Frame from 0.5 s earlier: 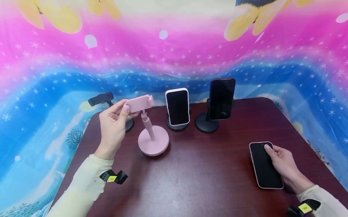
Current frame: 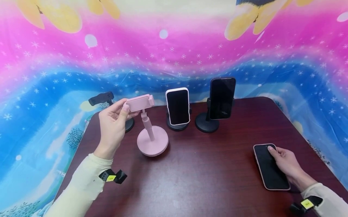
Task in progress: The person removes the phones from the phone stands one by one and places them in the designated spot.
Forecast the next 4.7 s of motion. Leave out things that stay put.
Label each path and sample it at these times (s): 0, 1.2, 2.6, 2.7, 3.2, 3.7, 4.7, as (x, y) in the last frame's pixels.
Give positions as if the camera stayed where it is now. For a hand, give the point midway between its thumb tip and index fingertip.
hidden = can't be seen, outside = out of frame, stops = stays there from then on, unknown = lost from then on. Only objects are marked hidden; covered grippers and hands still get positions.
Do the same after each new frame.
pink phone stand: (147, 124) (144, 117) (145, 110) (144, 109) (143, 107) stops
phone in thin pink case: (271, 167) (269, 165) (264, 166) (263, 166) (261, 167) (260, 171) (260, 171)
left hand: (132, 101) (132, 94) (134, 87) (134, 87) (132, 85) (131, 84) (127, 89)

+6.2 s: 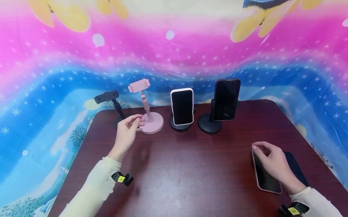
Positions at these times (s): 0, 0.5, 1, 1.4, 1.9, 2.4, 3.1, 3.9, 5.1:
left hand: (142, 117) (149, 122) (156, 124) (162, 123) (165, 122) (167, 117) (171, 111) (175, 109) (176, 111)
right hand: (255, 146) (244, 146) (229, 145) (217, 142) (208, 138) (201, 128) (197, 115) (194, 108) (192, 109)

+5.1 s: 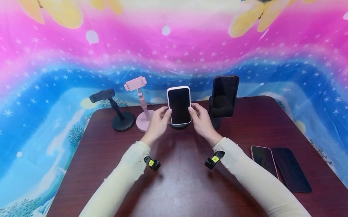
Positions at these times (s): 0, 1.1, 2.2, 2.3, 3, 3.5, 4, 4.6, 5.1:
phone in white case: (179, 105) (178, 104) (179, 116) (180, 119) (180, 129) (180, 134) (182, 137) stops
black phone stand: (179, 127) (179, 129) (181, 142) (181, 145) (181, 154) (181, 158) hidden hidden hidden
left hand: (173, 109) (173, 108) (172, 121) (172, 123) (173, 135) (174, 139) stops
right hand: (190, 107) (190, 104) (192, 117) (193, 120) (194, 131) (193, 135) (195, 138) (194, 139) (193, 128)

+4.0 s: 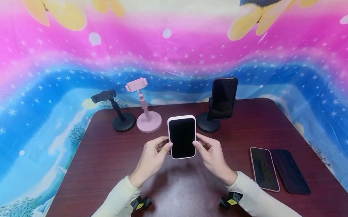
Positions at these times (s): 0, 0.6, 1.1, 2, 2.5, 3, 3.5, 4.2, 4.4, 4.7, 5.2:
right hand: (195, 138) (194, 140) (193, 128) (181, 124) (181, 126) (181, 125) (180, 124) (181, 123) (182, 121) stops

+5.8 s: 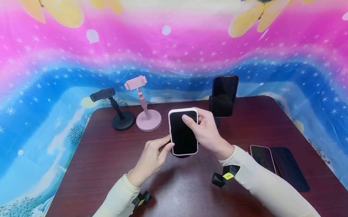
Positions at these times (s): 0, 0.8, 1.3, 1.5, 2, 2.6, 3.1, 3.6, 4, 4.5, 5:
phone in white case: (184, 132) (184, 130) (184, 129) (184, 127) (183, 126) (184, 126) (185, 124) (185, 122) stops
right hand: (183, 116) (183, 113) (184, 111) (184, 110) (182, 108) (184, 108) (184, 106) (185, 104) (186, 103) stops

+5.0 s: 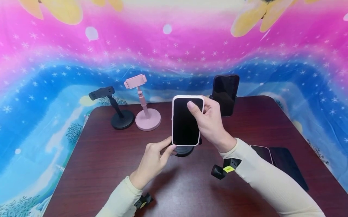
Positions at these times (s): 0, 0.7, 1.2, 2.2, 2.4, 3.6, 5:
phone in white case: (187, 121) (189, 120) (190, 119) (190, 117) (190, 117) (201, 124) (215, 141)
black phone stand: (183, 150) (184, 149) (185, 149) (185, 148) (185, 147) (180, 144) (184, 141)
right hand: (188, 102) (189, 100) (191, 100) (191, 98) (191, 98) (203, 103) (217, 123)

